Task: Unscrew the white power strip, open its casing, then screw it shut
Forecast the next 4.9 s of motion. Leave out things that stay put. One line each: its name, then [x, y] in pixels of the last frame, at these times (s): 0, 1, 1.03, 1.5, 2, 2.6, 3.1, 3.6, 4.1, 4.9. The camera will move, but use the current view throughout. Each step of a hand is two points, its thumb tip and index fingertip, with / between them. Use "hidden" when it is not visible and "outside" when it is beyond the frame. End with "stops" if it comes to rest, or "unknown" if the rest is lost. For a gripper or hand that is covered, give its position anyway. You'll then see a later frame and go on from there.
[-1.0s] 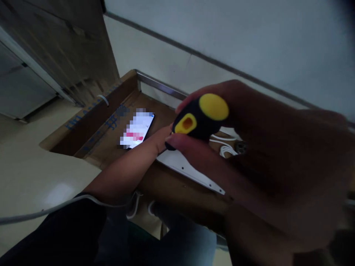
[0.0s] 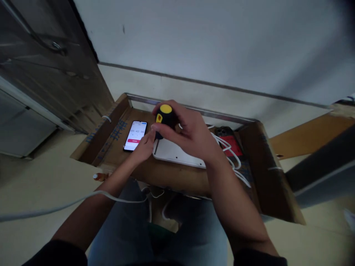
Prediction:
black and yellow screwdriver: [163, 122] [156, 134] [155, 134] [210, 142] [233, 172] [233, 173] [233, 170] [227, 159] [199, 134] [201, 136]
left hand: [160, 134]/[162, 130] [168, 166]/[165, 142] [168, 166]/[165, 142] [167, 165]/[162, 140] [165, 163]/[162, 141] [165, 163]/[162, 141] [166, 165]/[164, 142] [167, 164]/[164, 142] [162, 151]/[159, 139] [160, 150]/[159, 139]
right hand: [153, 130]/[153, 115] [136, 133]/[153, 128] [134, 134]/[153, 128] [201, 125]/[207, 130] [256, 166]/[247, 160] [256, 168]/[246, 162] [256, 167]/[245, 161] [250, 153]/[238, 147] [216, 125]/[209, 124] [217, 129]/[211, 127]

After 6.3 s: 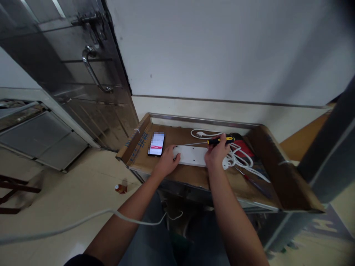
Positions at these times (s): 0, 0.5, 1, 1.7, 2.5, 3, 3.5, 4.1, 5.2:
black and yellow screwdriver: [211, 142] [210, 142] [212, 141] [191, 113] [184, 115] [184, 117] [183, 117] [185, 117] [187, 117]
right hand: [224, 133]/[220, 133] [224, 133]/[219, 133] [225, 131]/[220, 131] [187, 101]/[188, 111] [175, 109]/[178, 106] [180, 106]/[180, 104] [179, 106]/[175, 107] [180, 109]/[180, 105] [190, 101]/[179, 104]

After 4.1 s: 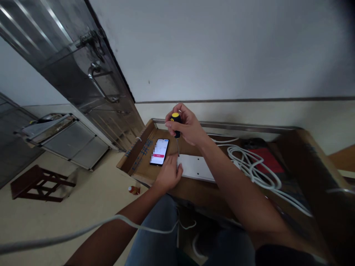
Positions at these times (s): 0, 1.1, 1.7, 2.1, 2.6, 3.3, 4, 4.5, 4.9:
right hand: [167, 122]/[173, 115] [179, 112]/[171, 114] [171, 121]/[173, 119] [171, 123]/[173, 121] [170, 125]/[174, 121] [174, 115]/[169, 120] [172, 120]/[165, 125] [161, 128]/[170, 124] [170, 126]/[172, 122]

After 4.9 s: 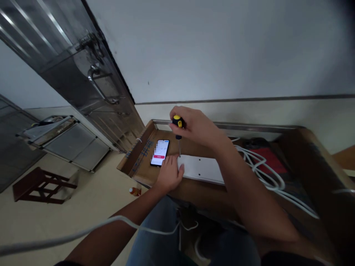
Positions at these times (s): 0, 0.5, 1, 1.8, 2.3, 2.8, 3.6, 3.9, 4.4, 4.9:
black and yellow screwdriver: [178, 130] [177, 130] [174, 132] [177, 129] [195, 124] [219, 130] [239, 131] [240, 132] [282, 141] [272, 133]
white power strip: [206, 169] [207, 169] [206, 168] [206, 169] [207, 168] [211, 168] [207, 162] [207, 162] [206, 162] [203, 162]
left hand: [182, 165]/[179, 157] [194, 180]/[182, 156] [195, 180]/[182, 156] [195, 180]/[182, 156] [195, 180]/[180, 152] [195, 178]/[184, 154] [189, 168]/[182, 153] [189, 167]/[182, 152] [189, 167]/[183, 152] [227, 188]/[225, 155]
right hand: [170, 127]/[172, 123] [174, 130]/[165, 121] [167, 132]/[165, 124] [165, 128]/[170, 116] [181, 114]/[188, 105] [205, 127]/[214, 119] [228, 126]/[234, 120] [229, 127]/[237, 121] [270, 128]/[282, 117] [265, 120]/[274, 110]

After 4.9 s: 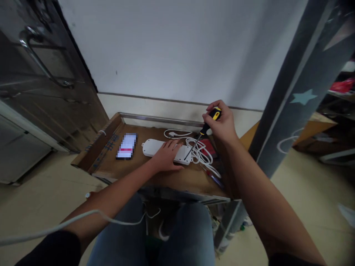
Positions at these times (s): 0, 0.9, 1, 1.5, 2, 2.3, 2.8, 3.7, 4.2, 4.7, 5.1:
black and yellow screwdriver: [207, 126] [223, 121] [223, 121] [225, 125] [228, 124] [227, 124] [225, 123] [215, 124] [207, 119] [202, 119] [202, 120]
left hand: [183, 169]/[183, 145] [186, 164]/[186, 147] [186, 164]/[186, 146] [186, 161]/[186, 144] [184, 165]/[184, 145] [187, 168]/[185, 147] [187, 166]/[183, 151] [190, 167]/[186, 149] [190, 167]/[189, 149] [197, 138]/[197, 141] [195, 138]/[197, 141]
right hand: [203, 117]/[208, 111] [226, 110]/[232, 112] [229, 110]/[235, 111] [228, 114]/[233, 115] [233, 114]/[239, 114] [233, 111]/[236, 113] [231, 111]/[234, 113] [221, 113]/[224, 113] [206, 114]/[219, 111] [202, 119]/[209, 110] [198, 121]/[209, 112]

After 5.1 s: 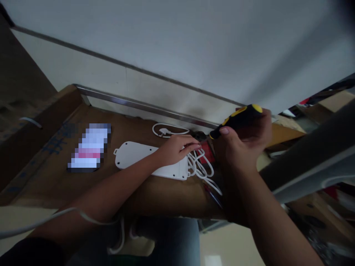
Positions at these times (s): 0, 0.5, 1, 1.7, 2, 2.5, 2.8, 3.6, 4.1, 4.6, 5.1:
black and yellow screwdriver: [227, 125] [224, 124] [225, 124] [225, 122] [226, 124] [221, 122] [224, 121] [231, 127] [235, 132] [223, 120] [225, 117]
left hand: [200, 147]/[201, 150] [199, 147]/[200, 148] [202, 150]/[197, 148] [200, 149]/[195, 146] [197, 151]/[198, 150] [192, 151]/[195, 150] [195, 152]/[195, 148] [198, 153]/[196, 150] [197, 154]/[193, 151] [199, 152]/[191, 149] [200, 151]/[194, 148]
right hand: [221, 127]/[242, 114] [217, 126]/[232, 120] [212, 132]/[225, 117] [208, 134]/[221, 118] [205, 139]/[215, 118] [204, 139]/[210, 120] [207, 137]/[214, 122] [203, 138]/[214, 117] [208, 133]/[214, 120] [207, 134]/[219, 122] [203, 134]/[211, 114]

